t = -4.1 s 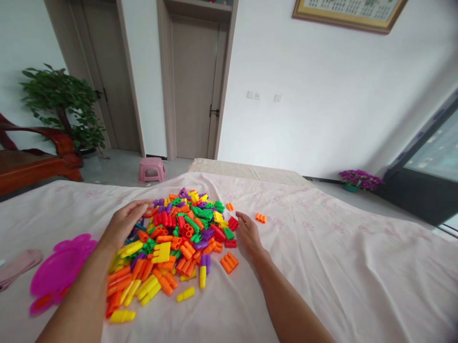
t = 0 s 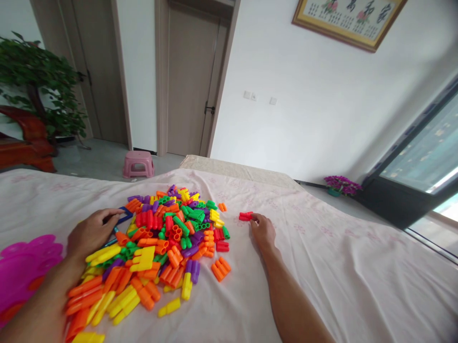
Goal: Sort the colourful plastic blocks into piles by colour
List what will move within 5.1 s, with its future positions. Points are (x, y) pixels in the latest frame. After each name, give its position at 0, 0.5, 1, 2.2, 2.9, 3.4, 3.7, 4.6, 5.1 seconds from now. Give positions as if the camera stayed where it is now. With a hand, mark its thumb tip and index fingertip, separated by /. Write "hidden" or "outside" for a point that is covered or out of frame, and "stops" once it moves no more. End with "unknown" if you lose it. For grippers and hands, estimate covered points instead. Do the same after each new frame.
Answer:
red plastic block: (219, 233) (218, 233) (221, 230) (250, 221) stops
red plastic block: hidden hidden hidden hidden (244, 212) (258, 221) hidden hidden (259, 221)
red plastic block: (223, 247) (223, 247) (223, 247) (223, 247) (223, 247) (223, 247) (223, 247) (235, 221) (262, 216)
right hand: (253, 221)/(250, 216) (222, 237)/(218, 229) (223, 230)/(224, 227) (215, 241)/(213, 227) (245, 217)/(246, 207) (263, 224)/(260, 215) (253, 222)/(248, 217) (237, 223)/(235, 221) (266, 217)/(264, 214)

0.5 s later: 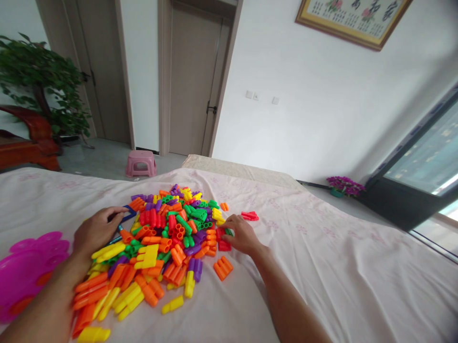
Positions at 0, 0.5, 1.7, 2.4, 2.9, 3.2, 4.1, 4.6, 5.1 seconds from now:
red plastic block: (220, 232) (223, 229) (252, 221) stops
red plastic block: hidden hidden hidden (246, 212) (260, 221) hidden hidden (261, 221) (261, 221)
red plastic block: (225, 246) (225, 246) (225, 246) (225, 246) (225, 246) (225, 246) (237, 220) (265, 216) (260, 217)
right hand: (224, 236)/(220, 229) (225, 230)/(226, 226) (217, 240)/(215, 227) (247, 217)/(248, 207) (265, 224)/(262, 215) (255, 222)/(250, 217) (239, 223)/(237, 221) (268, 217)/(266, 214) (262, 214)/(259, 211)

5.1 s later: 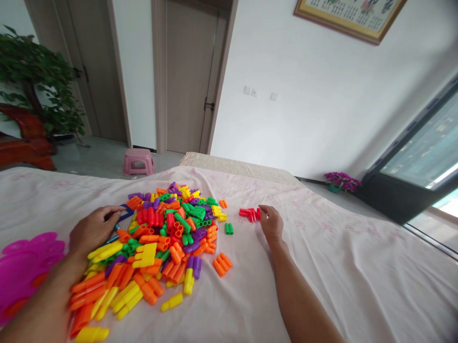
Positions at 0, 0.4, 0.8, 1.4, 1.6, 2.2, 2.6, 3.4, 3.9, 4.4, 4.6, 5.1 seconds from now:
red plastic block: hidden hidden (215, 221) (254, 206) stops
small orange plastic block: hidden hidden hidden hidden hidden (211, 231) (210, 231) (280, 215) (286, 223) stops
right hand: (261, 210)/(257, 208) (223, 227)/(213, 223) (219, 224)/(216, 222) (255, 206)/(256, 206) (257, 208)/(257, 207) (249, 210)/(246, 207) (218, 234)/(205, 225) (283, 215)/(283, 211) (292, 222)/(293, 217) (225, 242)/(224, 237) (221, 270)/(217, 254) (223, 273)/(218, 259)

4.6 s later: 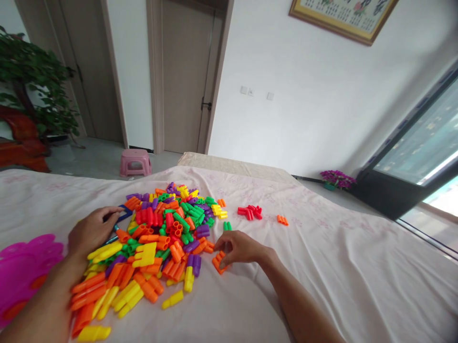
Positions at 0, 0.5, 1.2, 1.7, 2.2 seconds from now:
right hand: (220, 267)/(216, 252) (223, 270)/(217, 256) (232, 228)/(227, 222) (276, 217)/(278, 211) (266, 223)/(263, 221)

